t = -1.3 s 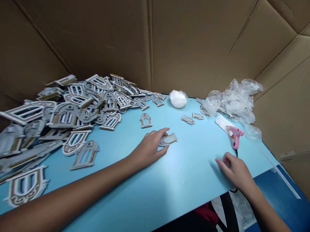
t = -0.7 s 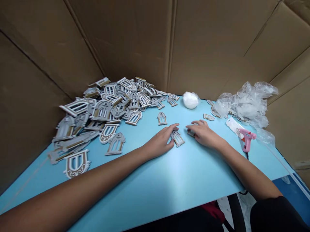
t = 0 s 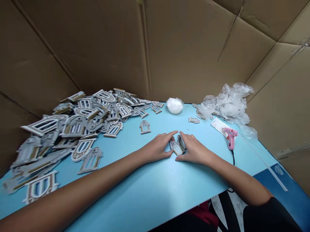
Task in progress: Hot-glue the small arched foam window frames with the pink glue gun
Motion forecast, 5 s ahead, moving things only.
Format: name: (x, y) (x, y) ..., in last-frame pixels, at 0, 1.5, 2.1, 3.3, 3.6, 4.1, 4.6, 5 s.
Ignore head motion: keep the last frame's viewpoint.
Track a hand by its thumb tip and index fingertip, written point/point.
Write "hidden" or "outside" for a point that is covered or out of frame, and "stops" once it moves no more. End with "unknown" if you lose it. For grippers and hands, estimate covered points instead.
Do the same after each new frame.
small arched foam window frame: (176, 148) (195, 110) hidden hidden hidden hidden hidden hidden
small arched foam window frame: (182, 142) (204, 115) hidden hidden hidden hidden hidden hidden
small arched foam window frame: (145, 127) (145, 127) (145, 127) (144, 142) (145, 147) (149, 146) stops
small arched foam window frame: (156, 109) (156, 109) (156, 109) (153, 113) (155, 132) (164, 141) (169, 144) (169, 144)
small arched foam window frame: (142, 113) (142, 113) (142, 113) (142, 113) (142, 113) (142, 113) (150, 115) (177, 140)
left hand: (172, 151)/(179, 134) (190, 114)/(192, 112) (205, 109)/(205, 104) (142, 152)/(146, 132) (143, 157)/(148, 135) (147, 155)/(152, 139) (118, 135)/(116, 130) (131, 145)/(134, 136)
right hand: (177, 163)/(178, 133) (205, 121)/(204, 116) (212, 100)/(211, 99) (155, 122)/(155, 119) (164, 110)/(165, 113) (159, 137)/(159, 130) (151, 116)/(152, 114) (182, 140)/(181, 137)

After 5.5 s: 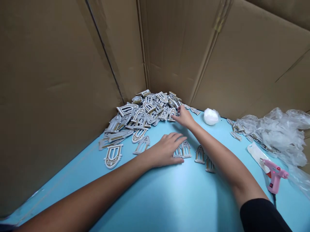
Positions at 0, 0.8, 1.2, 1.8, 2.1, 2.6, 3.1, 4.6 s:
small arched foam window frame: (178, 111) hidden hidden (209, 174) (212, 178) stops
small arched foam window frame: hidden hidden hidden hidden (164, 157) (202, 174) stops
small arched foam window frame: (142, 146) (142, 146) (142, 146) (142, 146) (142, 146) (142, 146) (190, 176) (191, 171)
left hand: (183, 158)/(186, 139) (188, 163)/(194, 143) (167, 126)/(167, 119) (168, 131)/(166, 129) (163, 171)/(164, 171) (179, 180)/(184, 162) (193, 219)/(197, 188) (190, 188)/(197, 155)
right hand: (173, 117)/(176, 111) (213, 177)/(204, 176) (202, 178)/(201, 176) (212, 193)/(210, 192) (218, 198)/(209, 190) (212, 208)/(205, 190) (204, 219)/(198, 205) (215, 128)/(211, 126)

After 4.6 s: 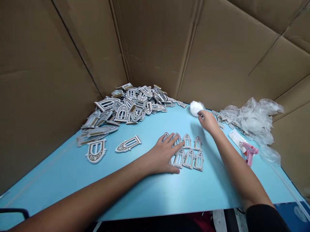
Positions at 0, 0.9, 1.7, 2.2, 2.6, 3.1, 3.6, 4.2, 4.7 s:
stack of translucent white sheets: (200, 113) (181, 120) (173, 112) (173, 113) (173, 113) (175, 113) (177, 115) (176, 120) (178, 116)
left hand: (178, 173)/(184, 144) (185, 124)/(183, 116) (173, 112)/(175, 109) (175, 113)/(175, 110) (174, 113)/(174, 110) (179, 116)/(178, 111) (182, 118)/(180, 115) (180, 120)/(179, 119) (178, 115)/(179, 113)
right hand: (200, 118)/(196, 117) (184, 116)/(185, 117) (184, 121)/(185, 119) (181, 127)/(184, 124) (184, 128)/(185, 123) (188, 108)/(190, 107) (178, 113)/(181, 113) (184, 106)/(187, 110) (196, 106)/(197, 105)

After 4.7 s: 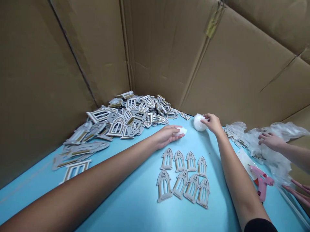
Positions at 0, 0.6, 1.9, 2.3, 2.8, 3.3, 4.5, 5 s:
stack of translucent white sheets: (181, 131) (183, 136) (155, 148) (156, 153) (159, 157) (162, 160) (169, 167) (167, 166)
left hand: (181, 131)/(182, 128) (189, 144)/(187, 134) (162, 146)/(161, 143) (164, 152)/(162, 150) (169, 158)/(164, 153) (171, 164)/(168, 159) (171, 171)/(172, 171) (173, 169)/(171, 168)
right hand: (201, 121)/(202, 119) (185, 137)/(185, 136) (175, 152)/(175, 149) (168, 158)/(166, 158) (166, 159)/(167, 154) (174, 158)/(172, 155) (182, 161)/(181, 159) (180, 165)/(178, 161)

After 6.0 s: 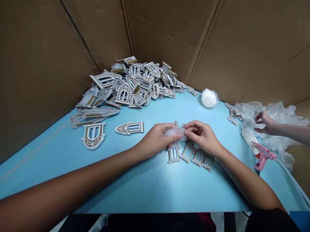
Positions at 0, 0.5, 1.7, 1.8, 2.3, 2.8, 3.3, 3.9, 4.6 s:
stack of translucent white sheets: (174, 133) (172, 131) (172, 133) (173, 133) (173, 133) (173, 135) (173, 136) (167, 133) (167, 133)
left hand: (183, 136)/(179, 137) (183, 135)/(179, 137) (179, 129)/(180, 130) (181, 129)/(181, 131) (186, 130)/(181, 133) (186, 137)/(180, 142) (186, 141)/(180, 146) (179, 137)/(173, 142) (178, 136)/(173, 141)
right hand: (183, 134)/(183, 131) (199, 132)/(198, 131) (211, 136)/(212, 135) (210, 137)/(210, 136) (209, 138)/(209, 136) (208, 138)/(208, 138) (199, 137)/(197, 135) (177, 152)/(178, 151) (176, 152)/(174, 153)

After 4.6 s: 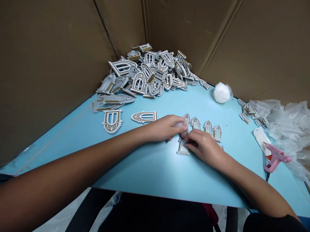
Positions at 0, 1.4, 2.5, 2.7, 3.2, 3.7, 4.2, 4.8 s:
stack of translucent white sheets: (180, 124) (189, 139) (193, 138) (192, 141) (195, 155) (197, 154) (196, 158) (195, 151)
left hand: (191, 129)/(185, 134) (195, 141)/(192, 147) (201, 145)/(199, 146) (201, 147)/(198, 149) (201, 159)/(199, 166) (203, 162)/(199, 165) (202, 163)/(198, 167) (206, 157)/(198, 161)
right hand: (187, 144)/(185, 145) (201, 145)/(205, 145) (201, 142)/(203, 139) (198, 143)/(201, 143) (214, 150)/(213, 150) (212, 150)/(215, 153) (211, 152)/(210, 151) (211, 155)/(208, 156)

